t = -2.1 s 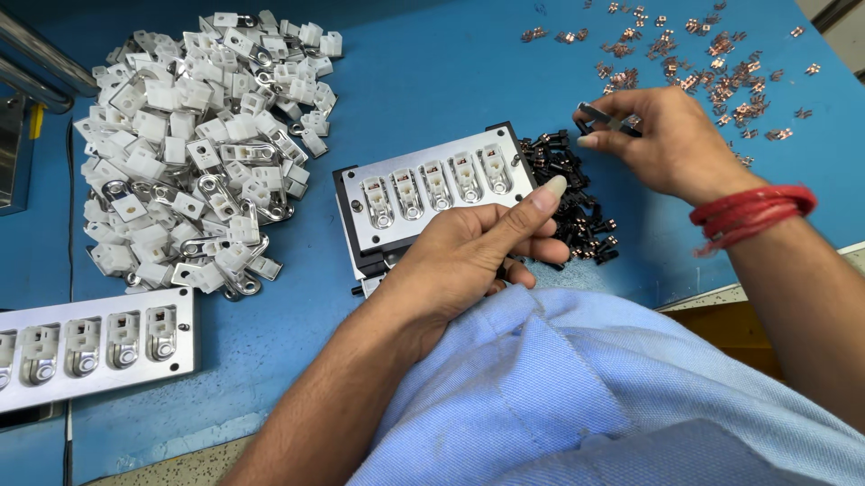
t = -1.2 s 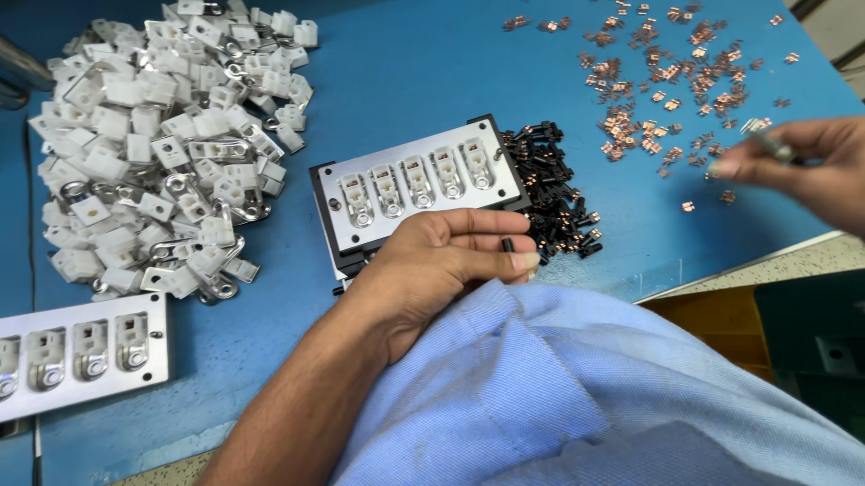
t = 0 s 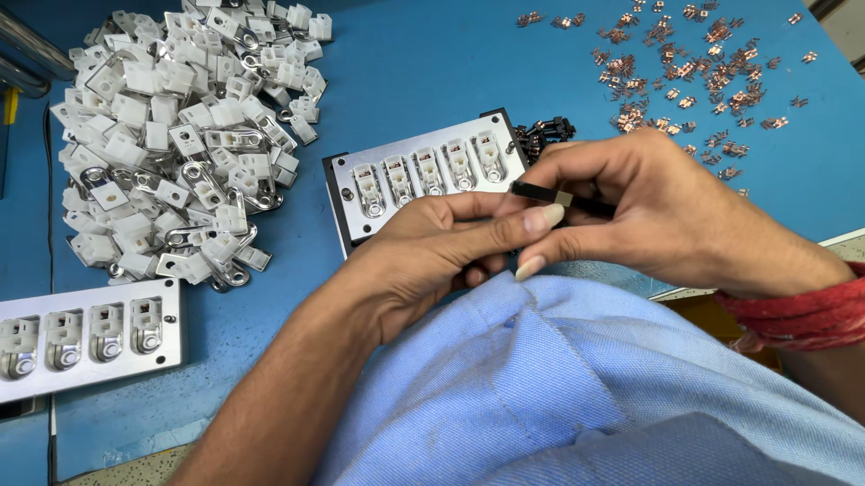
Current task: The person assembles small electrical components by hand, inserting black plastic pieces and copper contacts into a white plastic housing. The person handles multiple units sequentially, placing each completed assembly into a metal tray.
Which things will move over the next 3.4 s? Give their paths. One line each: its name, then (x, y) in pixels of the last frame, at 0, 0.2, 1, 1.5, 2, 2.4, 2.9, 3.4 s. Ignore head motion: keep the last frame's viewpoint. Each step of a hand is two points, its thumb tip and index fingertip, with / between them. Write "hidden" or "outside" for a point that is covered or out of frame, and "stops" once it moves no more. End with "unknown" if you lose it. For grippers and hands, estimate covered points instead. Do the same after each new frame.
black metal tweezers: (562, 200) (603, 152) (622, 140) (623, 132) (789, 196) (744, 181) (636, 152) (596, 171)
left hand: (538, 220)/(535, 224) (532, 193)/(539, 221) (535, 202)/(541, 226) (513, 212)/(522, 212) (545, 208)/(561, 224) (543, 189)/(562, 227) (524, 184)/(538, 186) (535, 199)/(531, 188)
right hand: (538, 245)/(517, 206) (567, 187)/(557, 155) (599, 163)/(600, 138) (600, 155)/(602, 131) (725, 204)/(767, 202) (691, 193)/(716, 195) (583, 190)/(588, 162) (547, 213)/(548, 185)

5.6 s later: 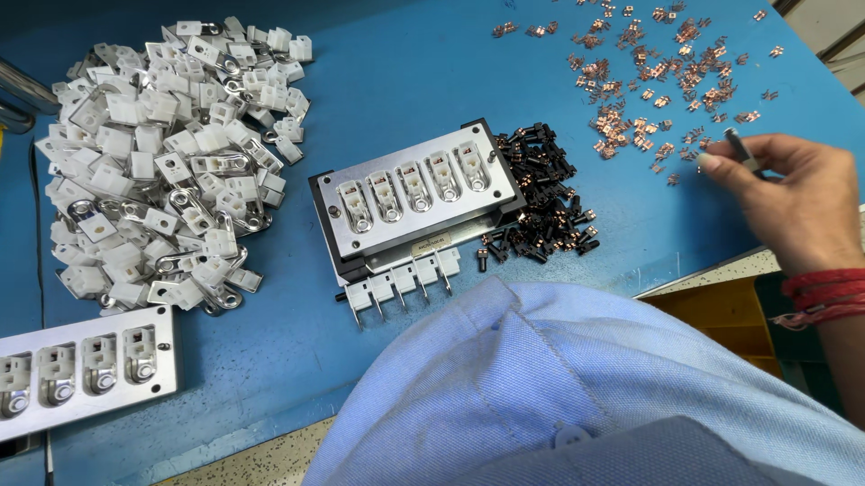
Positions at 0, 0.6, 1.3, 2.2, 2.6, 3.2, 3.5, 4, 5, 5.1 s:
black metal tweezers: (743, 153) (717, 141) (658, 49) (638, 92) (640, 132) (623, 179) (626, 175) (623, 166) (655, 117) (628, 116)
handful of black plastic pieces: hidden (469, 28) (519, 160) (514, 191) (514, 226) hidden hidden hidden (495, 218) (488, 218)
small black plastic piece: hidden hidden hidden hidden hidden hidden hidden hidden (531, 173) (538, 151)
right hand: (700, 169)/(713, 158) (673, 159)/(681, 150) (606, 72)/(601, 54) (576, 115)/(581, 87) (607, 184)/(580, 143) (592, 200)/(593, 178) (597, 196)/(594, 170) (595, 186)/(595, 158) (596, 148)/(603, 124) (566, 151)/(572, 112)

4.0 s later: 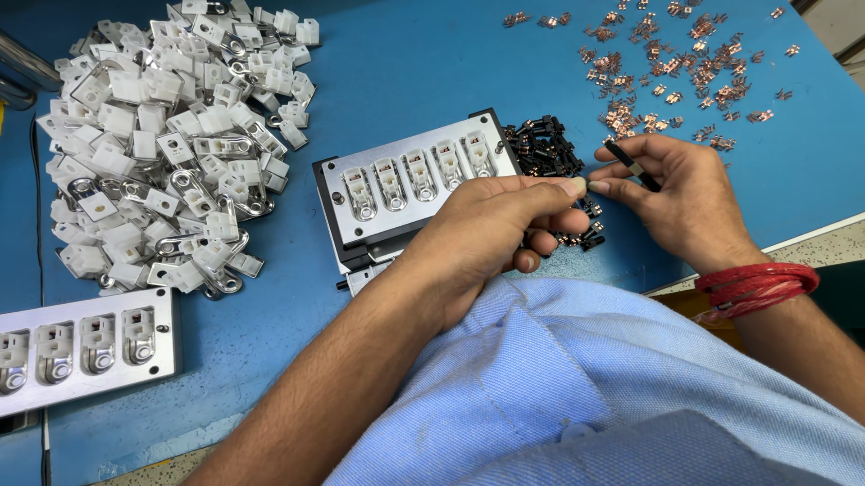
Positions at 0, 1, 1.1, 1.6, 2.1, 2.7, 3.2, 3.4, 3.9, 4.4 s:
black metal tweezers: (632, 166) (669, 116) (642, 114) (632, 135) (618, 159) (649, 167) (639, 165) (653, 161) (656, 142) (669, 145)
handful of black plastic pieces: hidden (502, 214) (494, 213) (504, 234) (493, 228) (507, 249) (490, 230) (480, 208) (507, 196) (504, 213)
small black plastic piece: hidden (540, 169) (549, 147) hidden hidden (611, 176) hidden hidden hidden hidden
left hand: (572, 189)/(585, 203) (527, 158)/(547, 161) (523, 154)/(541, 150) (551, 181)/(558, 180) (552, 155)/(569, 184) (558, 191)/(578, 228) (508, 164)/(536, 170) (481, 156)/(504, 153) (521, 146)/(559, 138) (536, 166)/(577, 144)
right hand: (603, 185)/(604, 157) (607, 146)/(615, 122) (577, 148)/(585, 108) (585, 200)/(575, 155) (570, 193)/(560, 150) (611, 198)/(614, 166) (606, 194)/(603, 166) (621, 187)/(619, 162) (615, 160)/(634, 143) (629, 161)/(638, 145)

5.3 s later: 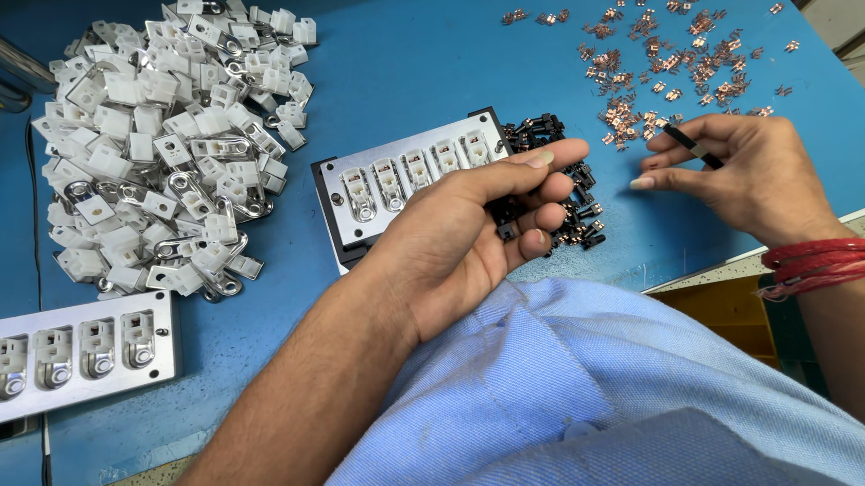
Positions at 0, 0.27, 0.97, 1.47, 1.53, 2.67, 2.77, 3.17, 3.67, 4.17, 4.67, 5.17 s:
black metal tweezers: (693, 147) (705, 145) (703, 146) (698, 163) (698, 164) (640, 112) (631, 125) (580, 193) (634, 175) (642, 191) (693, 163) (672, 158)
handful of black plastic pieces: (507, 215) (510, 216) (510, 218) (510, 219) (510, 218) (503, 215) (500, 219) (498, 223) stops
small black plastic piece: hidden hidden hidden hidden hidden (562, 143) (564, 154) (568, 173) (571, 191) hidden hidden hidden
right hand: (644, 184)/(655, 153) (654, 184)/(670, 153) (653, 181)/(660, 144) (655, 193)/(669, 180) (659, 192)/(668, 178) (572, 156)/(574, 124) (569, 172)/(567, 145) (540, 245)/(524, 210) (596, 210)/(584, 187) (613, 215)/(613, 197) (650, 183)/(659, 170) (627, 167)/(641, 172)

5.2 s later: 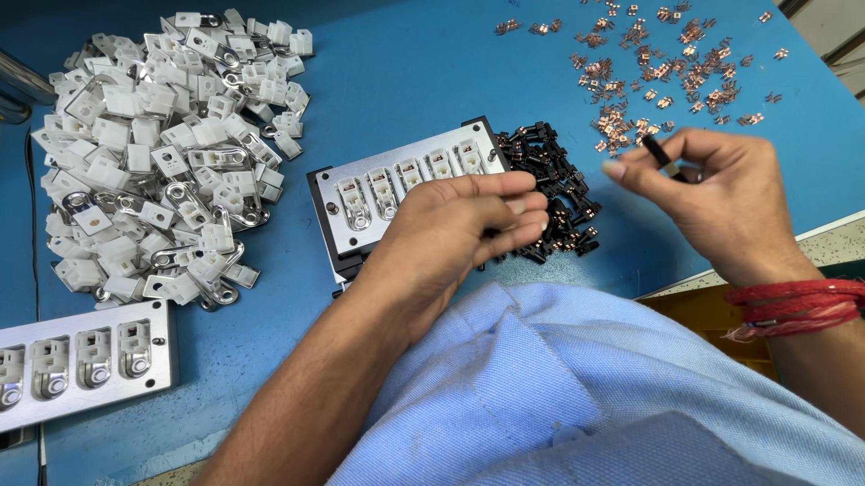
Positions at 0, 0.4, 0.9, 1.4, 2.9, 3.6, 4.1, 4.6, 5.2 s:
black metal tweezers: (665, 162) (731, 85) (641, 122) (639, 121) (646, 181) (596, 261) (620, 175) (659, 184) (644, 150)
handful of black plastic pieces: (492, 232) (498, 218) (486, 209) (489, 221) hidden hidden hidden hidden hidden
small black plastic piece: hidden (496, 162) (500, 166) (539, 145) (587, 208) hidden hidden hidden hidden
left hand: (508, 201)/(532, 188) (521, 159)/(550, 176) (494, 131)/(548, 138) (515, 129)/(544, 165) (574, 221)/(566, 238) (537, 247)/(523, 254) (532, 184)/(541, 217) (572, 216)/(564, 235) (563, 217)/(558, 234)
right hand: (621, 171)/(634, 176) (618, 104)/(679, 108) (573, 144)/(585, 123) (558, 147)/(581, 93) (617, 201)/(602, 183) (568, 286)/(563, 260) (568, 209)/(563, 171) (630, 200)/(631, 185) (606, 172)/(632, 159)

